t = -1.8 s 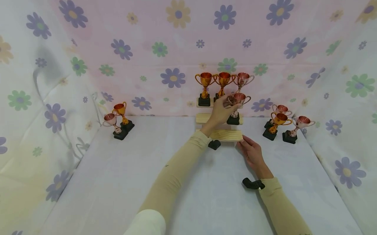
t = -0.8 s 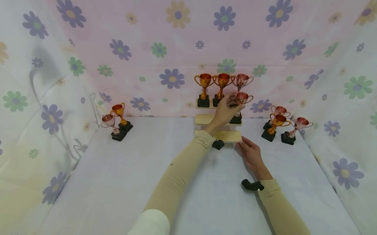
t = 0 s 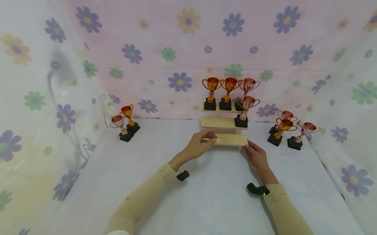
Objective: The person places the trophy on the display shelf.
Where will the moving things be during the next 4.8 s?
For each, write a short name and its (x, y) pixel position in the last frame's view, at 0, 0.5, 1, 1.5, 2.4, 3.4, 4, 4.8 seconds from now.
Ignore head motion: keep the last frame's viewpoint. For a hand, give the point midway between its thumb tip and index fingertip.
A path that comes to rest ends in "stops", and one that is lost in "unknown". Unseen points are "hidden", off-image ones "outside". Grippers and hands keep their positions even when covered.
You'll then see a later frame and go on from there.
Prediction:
rose gold trophy: (122, 128) (122, 128) (122, 128) (122, 128) (122, 128) (124, 135) (140, 137) (167, 140)
left hand: (213, 136) (160, 150) (121, 144) (112, 128) (115, 121) (115, 127) (132, 129) (162, 132)

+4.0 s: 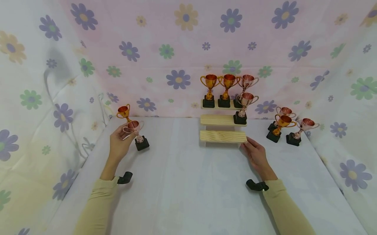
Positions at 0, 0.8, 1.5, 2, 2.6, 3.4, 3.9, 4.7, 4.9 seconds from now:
rose gold trophy: (138, 135) (166, 138) (192, 130) (208, 121) (222, 112) (225, 109) stops
left hand: (130, 128) (160, 130) (188, 122) (205, 112) (220, 104) (225, 101) (222, 101) (163, 127) (146, 131)

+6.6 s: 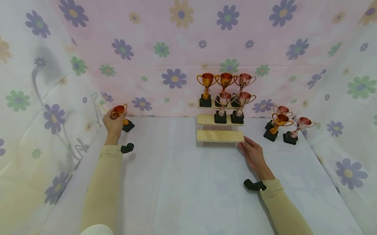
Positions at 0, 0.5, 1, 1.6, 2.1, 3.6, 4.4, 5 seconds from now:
gold trophy: (124, 118) (126, 118) (129, 120) (143, 127) (166, 130) (204, 109) stops
left hand: (118, 108) (119, 110) (123, 111) (138, 119) (162, 122) (202, 100) stops

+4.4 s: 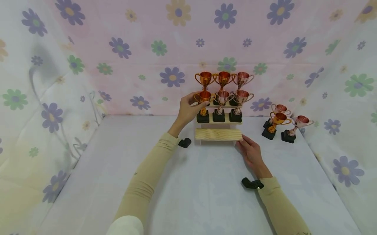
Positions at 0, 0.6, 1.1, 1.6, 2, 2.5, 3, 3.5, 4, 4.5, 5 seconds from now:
gold trophy: (274, 126) (274, 126) (274, 126) (274, 126) (274, 126) (274, 126) (274, 126) (274, 126) (272, 126) (270, 129) (254, 133)
left hand: (202, 97) (202, 97) (193, 103) (183, 122) (189, 135) (191, 135) stops
right hand: (238, 136) (238, 136) (238, 137) (244, 141) (270, 139) (277, 127) (276, 118) (275, 117) (272, 118) (270, 121) (251, 126)

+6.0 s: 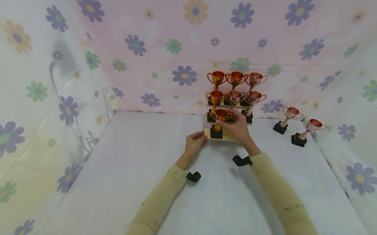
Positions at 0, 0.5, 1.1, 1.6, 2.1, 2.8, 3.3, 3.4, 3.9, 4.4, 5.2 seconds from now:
rose gold trophy: (307, 133) (307, 133) (307, 133) (307, 133) (307, 133) (307, 133) (305, 133) (305, 133) (300, 132) (288, 132) (254, 128)
right hand: (216, 116) (214, 116) (214, 115) (220, 124) (267, 133) (315, 124) (305, 123) (303, 123) (302, 121) (289, 121) (254, 118)

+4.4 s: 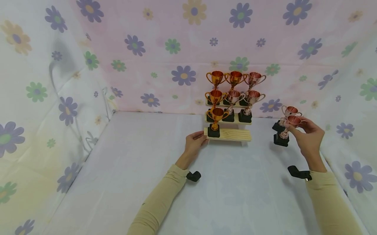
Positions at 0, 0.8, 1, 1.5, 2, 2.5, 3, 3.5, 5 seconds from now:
rose gold trophy: (287, 131) (253, 127) (245, 126) (235, 123) (233, 122) stops
right hand: (288, 120) (253, 117) (245, 116) (233, 113) (230, 113) (229, 113) (238, 119) (269, 128) (283, 114)

